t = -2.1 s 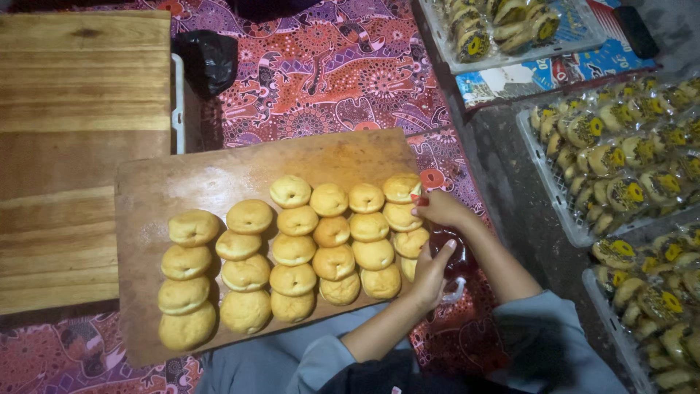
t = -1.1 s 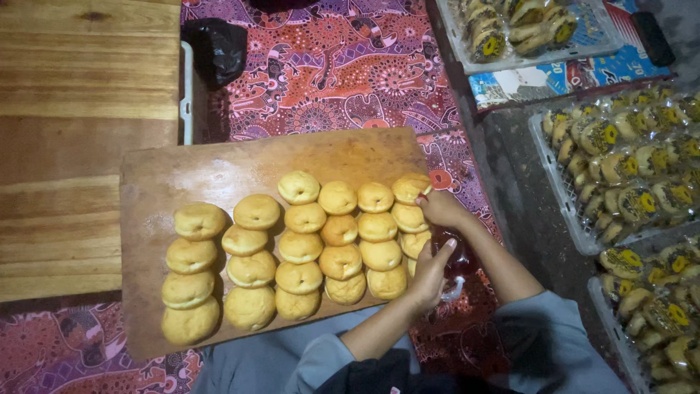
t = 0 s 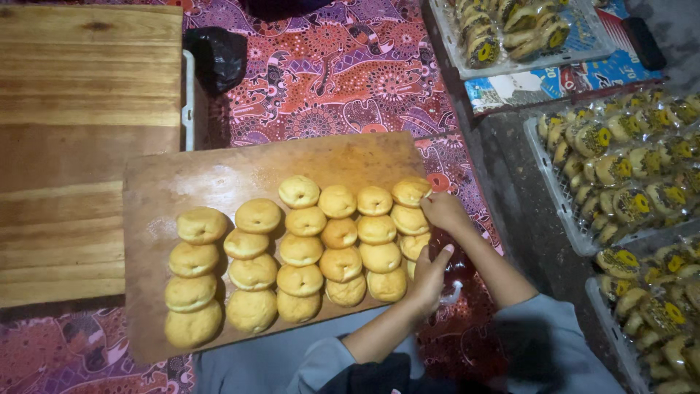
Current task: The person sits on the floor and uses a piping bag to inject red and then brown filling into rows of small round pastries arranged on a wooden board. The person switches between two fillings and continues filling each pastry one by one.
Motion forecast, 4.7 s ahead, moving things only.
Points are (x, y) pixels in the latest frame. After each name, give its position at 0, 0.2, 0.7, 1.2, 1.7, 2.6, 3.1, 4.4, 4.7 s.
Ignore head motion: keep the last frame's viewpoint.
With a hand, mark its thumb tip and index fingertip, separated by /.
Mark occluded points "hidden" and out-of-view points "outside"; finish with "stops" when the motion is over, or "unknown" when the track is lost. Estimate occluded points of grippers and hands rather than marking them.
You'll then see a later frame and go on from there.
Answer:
piping bag of red filling: (453, 260) (450, 261) (390, 376) outside (355, 390) (351, 374) outside (360, 345) (360, 342)
left hand: (449, 247)/(448, 242) (449, 257)/(445, 247) (397, 393)/(384, 370) outside/(361, 390) outside/(352, 376) (348, 381)/(348, 364) outside/(357, 386) (360, 351)/(360, 327) (359, 340)/(361, 324)
right hand: (423, 200)/(427, 202) (426, 201)/(428, 208) (374, 325)/(380, 313) (346, 342)/(347, 342) (342, 324)/(343, 330) (350, 300)/(350, 308) (342, 349)/(349, 338) (349, 284)/(361, 282) (346, 276)/(356, 280)

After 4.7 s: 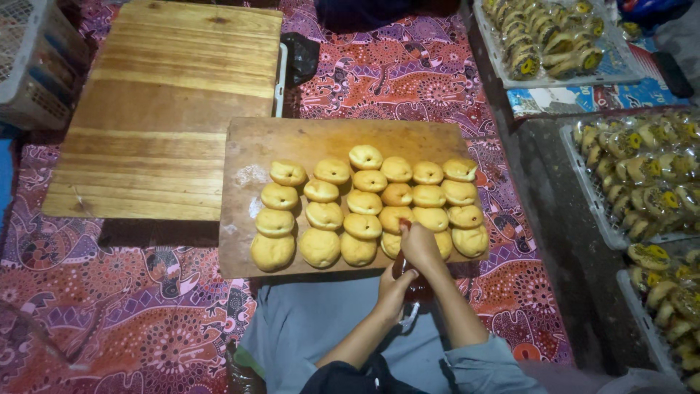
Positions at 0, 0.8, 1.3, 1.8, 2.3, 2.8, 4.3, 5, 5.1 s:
piping bag of red filling: (412, 280) (418, 284) (422, 288) (431, 272) (437, 243) (434, 237) (437, 230) (430, 215) (429, 214)
left hand: (414, 272)/(415, 262) (423, 285)/(420, 271) (427, 292)/(420, 272) (435, 270)/(426, 253) (446, 242)/(435, 228) (440, 229)/(431, 220) (441, 228)/(432, 219) (437, 210)/(424, 202) (437, 208)/(423, 201)
right hand: (402, 225)/(409, 233) (400, 227)/(412, 234) (405, 234)/(413, 238) (413, 227)/(418, 223) (405, 207)/(408, 212) (401, 199)/(413, 206) (415, 196)/(419, 185) (409, 179)/(413, 184) (408, 179)/(413, 185)

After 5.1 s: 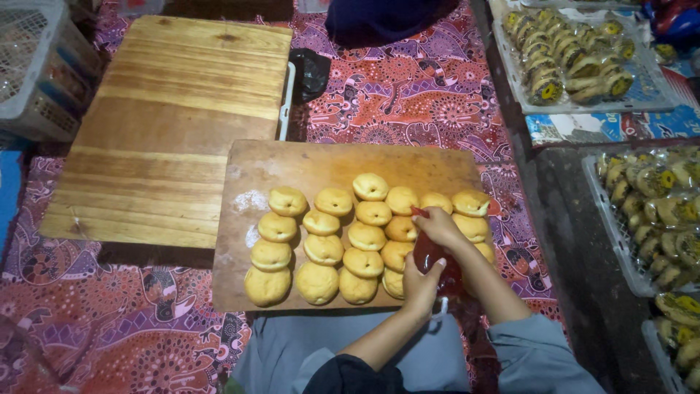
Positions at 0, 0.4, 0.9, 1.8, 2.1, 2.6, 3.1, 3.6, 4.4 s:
piping bag of red filling: (435, 260) (434, 262) (438, 262) (399, 369) outside (312, 379) (311, 375) (310, 370) (316, 387)
left hand: (443, 260)/(429, 248) (440, 256)/(428, 248) (445, 262)/(432, 250) (406, 374)/(396, 356) (335, 380)/(345, 378) (314, 378)/(314, 362) (308, 370)/(314, 358) (306, 366)/(311, 357) (314, 384)/(313, 363)
right hand: (415, 218)/(420, 224) (416, 210)/(421, 221) (414, 213)/(418, 216) (383, 322)/(388, 304) (325, 341)/(326, 329) (317, 321)/(315, 319) (316, 308)/(314, 313) (317, 303)/(315, 312) (312, 329)/(311, 326)

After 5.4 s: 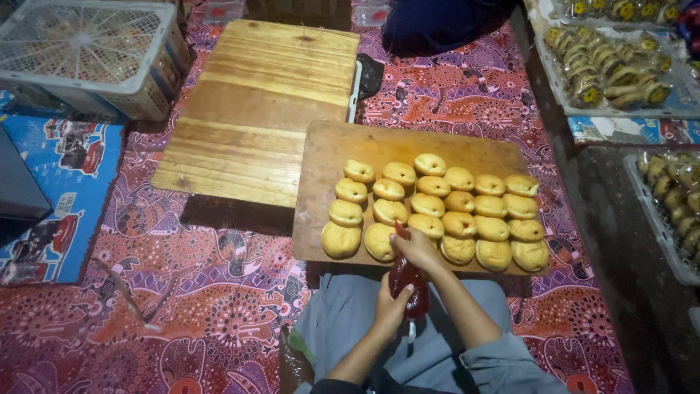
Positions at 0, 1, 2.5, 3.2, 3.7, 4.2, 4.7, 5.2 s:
piping bag of red filling: (408, 285) (404, 280) (427, 218) (415, 211) (431, 217) (442, 230) (440, 238) (441, 228)
left hand: (412, 287)/(404, 271) (402, 281)/(396, 266) (413, 232)/(408, 215) (407, 219)/(397, 204) (419, 225)/(409, 210) (433, 234)/(419, 221) (448, 244)/(451, 236) (451, 249)/(437, 218)
right hand: (391, 236)/(396, 242) (394, 232)/(397, 241) (393, 205)/(402, 201) (381, 192)/(391, 188) (389, 193)/(396, 195) (402, 191)/(414, 202) (412, 211)/(415, 210) (419, 203)/(426, 194)

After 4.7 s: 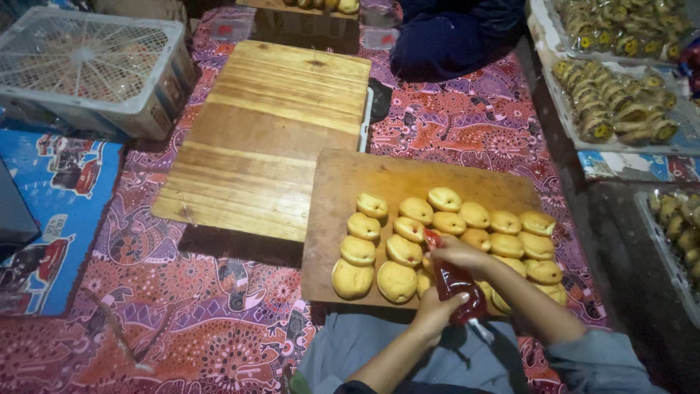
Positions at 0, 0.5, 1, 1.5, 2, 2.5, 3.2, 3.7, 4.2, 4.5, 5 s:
piping bag of red filling: (456, 287) (458, 276) (457, 270) (465, 276) (458, 271) (453, 269) (438, 297) (355, 356) (358, 375) (368, 391) outside
left hand: (467, 296)/(468, 286) (470, 301)/(454, 266) (469, 277)/(453, 264) (473, 277)/(458, 264) (461, 262)/(454, 253) (460, 265)/(448, 257) (445, 307)/(431, 286) (361, 368)/(347, 349) (363, 390)/(346, 363) outside/(357, 375) outside
right hand: (427, 255)/(429, 253) (435, 248)/(441, 237) (436, 233)/(437, 223) (431, 228)/(437, 224) (424, 218)/(429, 223) (426, 218)/(428, 227) (416, 254)/(416, 254) (363, 336)/(344, 317) (349, 325)/(347, 332) (355, 353)/(352, 346) (472, 392)/(458, 368)

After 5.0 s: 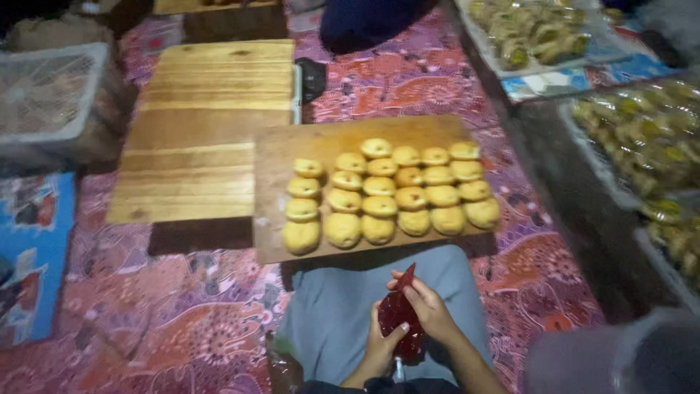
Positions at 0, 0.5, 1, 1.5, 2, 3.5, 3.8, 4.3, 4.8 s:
piping bag of red filling: (400, 320) (527, 343) outside outside (696, 384) hidden hidden outside outside
piping bag of brown filling: (282, 369) (282, 369) (282, 369) (282, 369) (282, 369) (282, 369) outside outside (358, 367)
left hand: (406, 328)/(392, 305) (534, 356)/(524, 321) outside/(642, 369) (637, 381)/(636, 337) (421, 272)/(410, 258) outside outside (294, 376)/(296, 372) (364, 371)/(376, 361)
right hand: (407, 289)/(395, 275) (543, 323)/(539, 307) outside outside outside (523, 326)/(522, 322) (506, 330)/(502, 324) (495, 372)/(496, 369) outside

